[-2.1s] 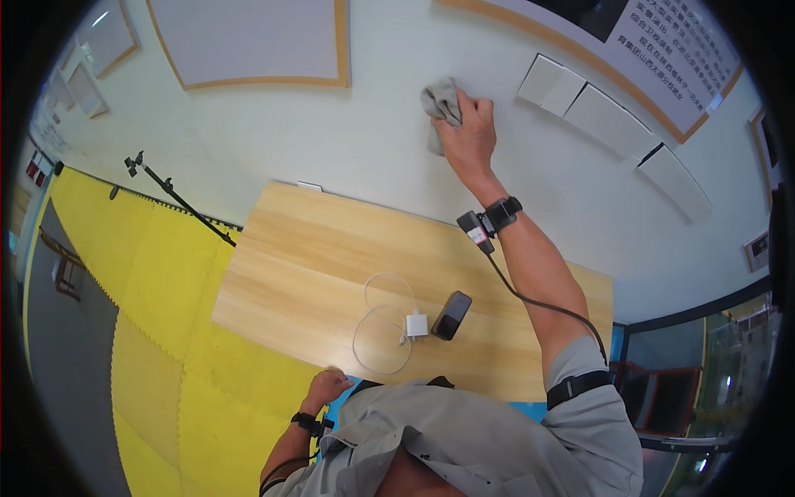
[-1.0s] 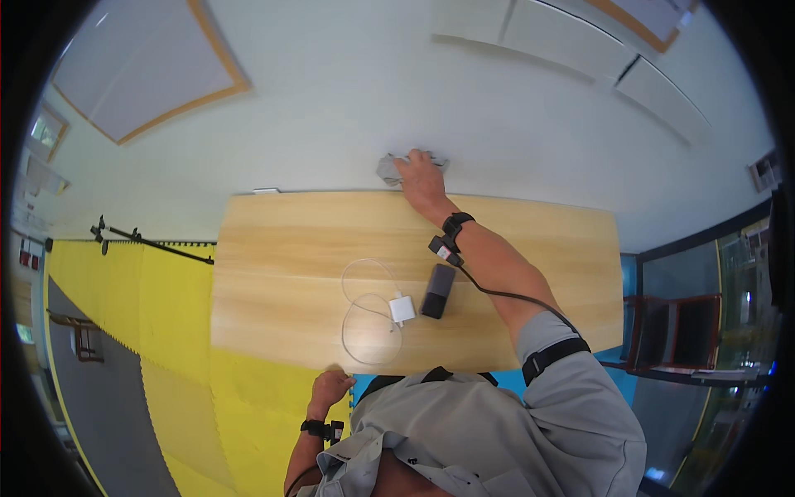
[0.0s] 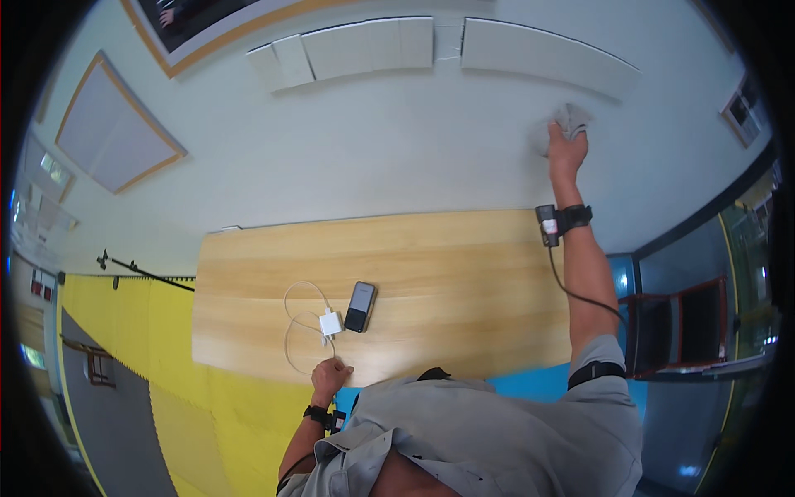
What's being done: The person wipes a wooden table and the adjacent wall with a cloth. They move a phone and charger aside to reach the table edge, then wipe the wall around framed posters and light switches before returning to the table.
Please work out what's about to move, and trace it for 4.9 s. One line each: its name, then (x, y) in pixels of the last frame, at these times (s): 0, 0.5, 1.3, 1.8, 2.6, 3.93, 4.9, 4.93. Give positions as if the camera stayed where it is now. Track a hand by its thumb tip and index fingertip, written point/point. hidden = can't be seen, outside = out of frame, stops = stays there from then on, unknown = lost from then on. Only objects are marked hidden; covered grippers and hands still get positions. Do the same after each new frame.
gray cleaning cloth: (564, 124) (420, 118) (525, 161) (562, 133) (448, 143) (608, 158) (569, 136) (575, 139)
left hand: (352, 370)/(342, 371) (360, 364)/(350, 364) (353, 369)/(340, 370) (344, 369)/(331, 368) (345, 369)/(332, 369) (433, 346)/(418, 346) stops
right hand: (549, 122)/(564, 121) (419, 128)/(428, 101) (523, 163)/(542, 154) (551, 129)/(565, 127) (439, 152)/(463, 140) (600, 155)/(608, 152) (568, 147)/(580, 128) (573, 149)/(584, 130)

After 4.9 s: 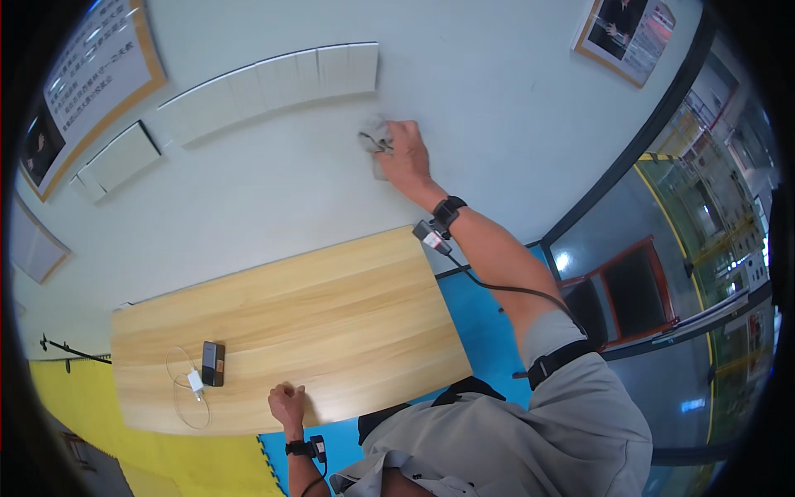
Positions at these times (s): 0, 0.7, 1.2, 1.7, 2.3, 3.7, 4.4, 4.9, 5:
gray cleaning cloth: (376, 140) (542, 159) (550, 88) (476, 58) (580, 81) (652, 79) (601, 147) (646, 81) (644, 92)
left hand: (303, 390)/(291, 393) (411, 369)/(384, 349) (405, 367)/(377, 348) (408, 366)/(380, 348) (403, 362)/(384, 357) (445, 301)/(426, 291) (443, 310)/(432, 300) (464, 302)/(447, 291) (471, 302)/(454, 293)
right hand: (378, 152)/(387, 126) (538, 154)/(544, 150) (539, 90)/(553, 78) (477, 73)/(474, 53) (576, 98)/(583, 77) (651, 78)/(657, 76) (606, 138)/(600, 143) (644, 83)/(651, 82) (642, 91)/(648, 90)

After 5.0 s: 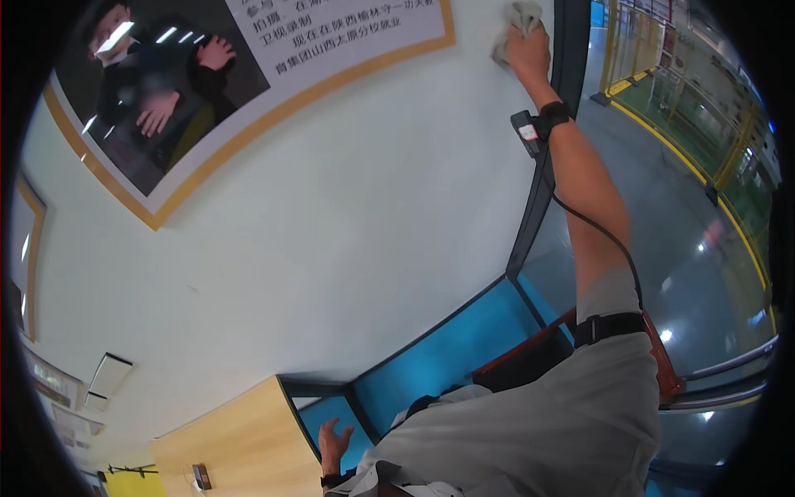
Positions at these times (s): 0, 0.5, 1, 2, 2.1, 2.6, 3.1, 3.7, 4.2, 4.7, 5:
gray cleaning cloth: (518, 27) (499, 177) (455, 159) (199, 289) (188, 286) (247, 332) (305, 331) (385, 294) (411, 266) (398, 279) (371, 316)
left hand: (352, 429)/(337, 421) (353, 445)/(338, 437) (351, 450)/(339, 445) (347, 468)/(333, 462) (350, 470)/(335, 465) (353, 475)/(339, 470) (340, 480)/(327, 474) (218, 400)/(204, 384) (228, 341)/(223, 325) (234, 328)/(224, 317) (238, 329)/(228, 319)
right hand: (511, 29)/(526, 19) (495, 170)/(501, 171) (443, 161)/(455, 144) (219, 298)/(185, 296) (209, 295)/(174, 293) (263, 335)/(240, 336) (316, 339)/(299, 333) (378, 295)/(383, 284) (410, 262)/(413, 255) (389, 280)/(399, 267) (363, 315)/(372, 309)

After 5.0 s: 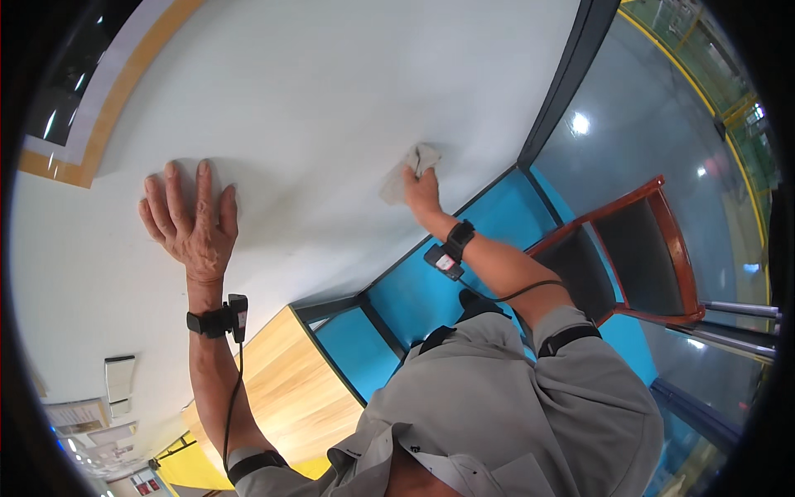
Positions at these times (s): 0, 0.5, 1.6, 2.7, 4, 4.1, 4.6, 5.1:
gray cleaning cloth: (414, 169) (363, 240) (475, 68) (472, 167) outside outside (286, 2) (241, 26)
left hand: (227, 185)/(207, 161) (225, 190)/(201, 169) (210, 183)/(190, 161) (239, 154)/(226, 121) (270, 151)/(272, 122) (278, 163)/(278, 130) (276, 242)/(257, 219) (198, 280)/(174, 268)
right hand: (404, 167)/(412, 161) (366, 225)/(361, 228) (466, 73)/(480, 63) (476, 159)/(472, 161) (420, 13)/outside outside (289, 59)/(251, 16) (266, 57)/(216, 37)

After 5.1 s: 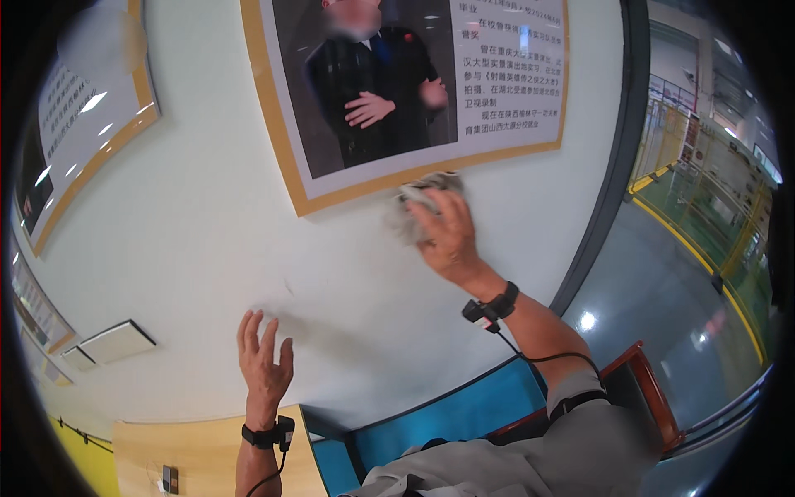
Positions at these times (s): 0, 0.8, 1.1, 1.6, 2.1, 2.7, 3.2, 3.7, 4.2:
gray cleaning cloth: (420, 205) (417, 105) (304, 99) (522, 31) (521, 14) (265, 95) (209, 19) (219, 104) (252, 286)
left hand: (282, 342)/(275, 321) (264, 299)/(255, 278) (267, 298)/(257, 277) (262, 301)/(253, 281) (268, 298)/(263, 280) (276, 296)/(271, 277) (278, 297)/(271, 277) (282, 296)/(274, 276) (258, 335)/(240, 320)
right hand: (420, 230)/(410, 205) (411, 134)/(416, 92) (313, 149)/(283, 109) (510, 29)/(526, 17) (509, 7)/(525, 4) (281, 132)/(242, 102) (226, 18)/outside (238, 136)/(202, 101) (264, 301)/(238, 299)

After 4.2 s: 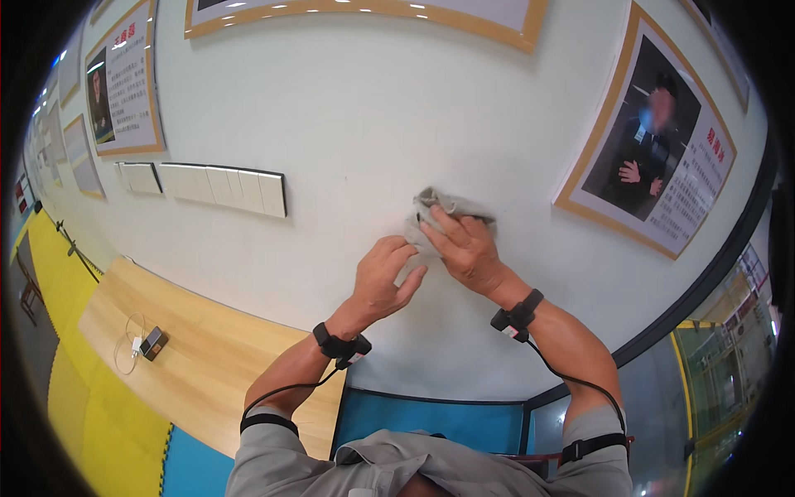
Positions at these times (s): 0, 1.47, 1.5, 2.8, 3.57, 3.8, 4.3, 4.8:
gray cleaning cloth: (445, 224) (473, 216) (471, 216) (175, 100) (343, 93) (417, 120) (325, 91) (170, 135)
left hand: (421, 269)/(419, 247) (479, 266)/(455, 194) (481, 264)/(459, 194) (190, 105)/(167, 94) (339, 127)/(343, 83) (405, 152)/(427, 123) (322, 119)/(319, 80) (184, 135)/(164, 132)
right hand: (444, 242)/(425, 226) (485, 220)/(471, 201) (482, 225)/(471, 202) (485, 207)/(482, 197) (482, 213)/(479, 205) (483, 212)/(480, 204) (484, 210)/(481, 204) (489, 209)/(486, 203)

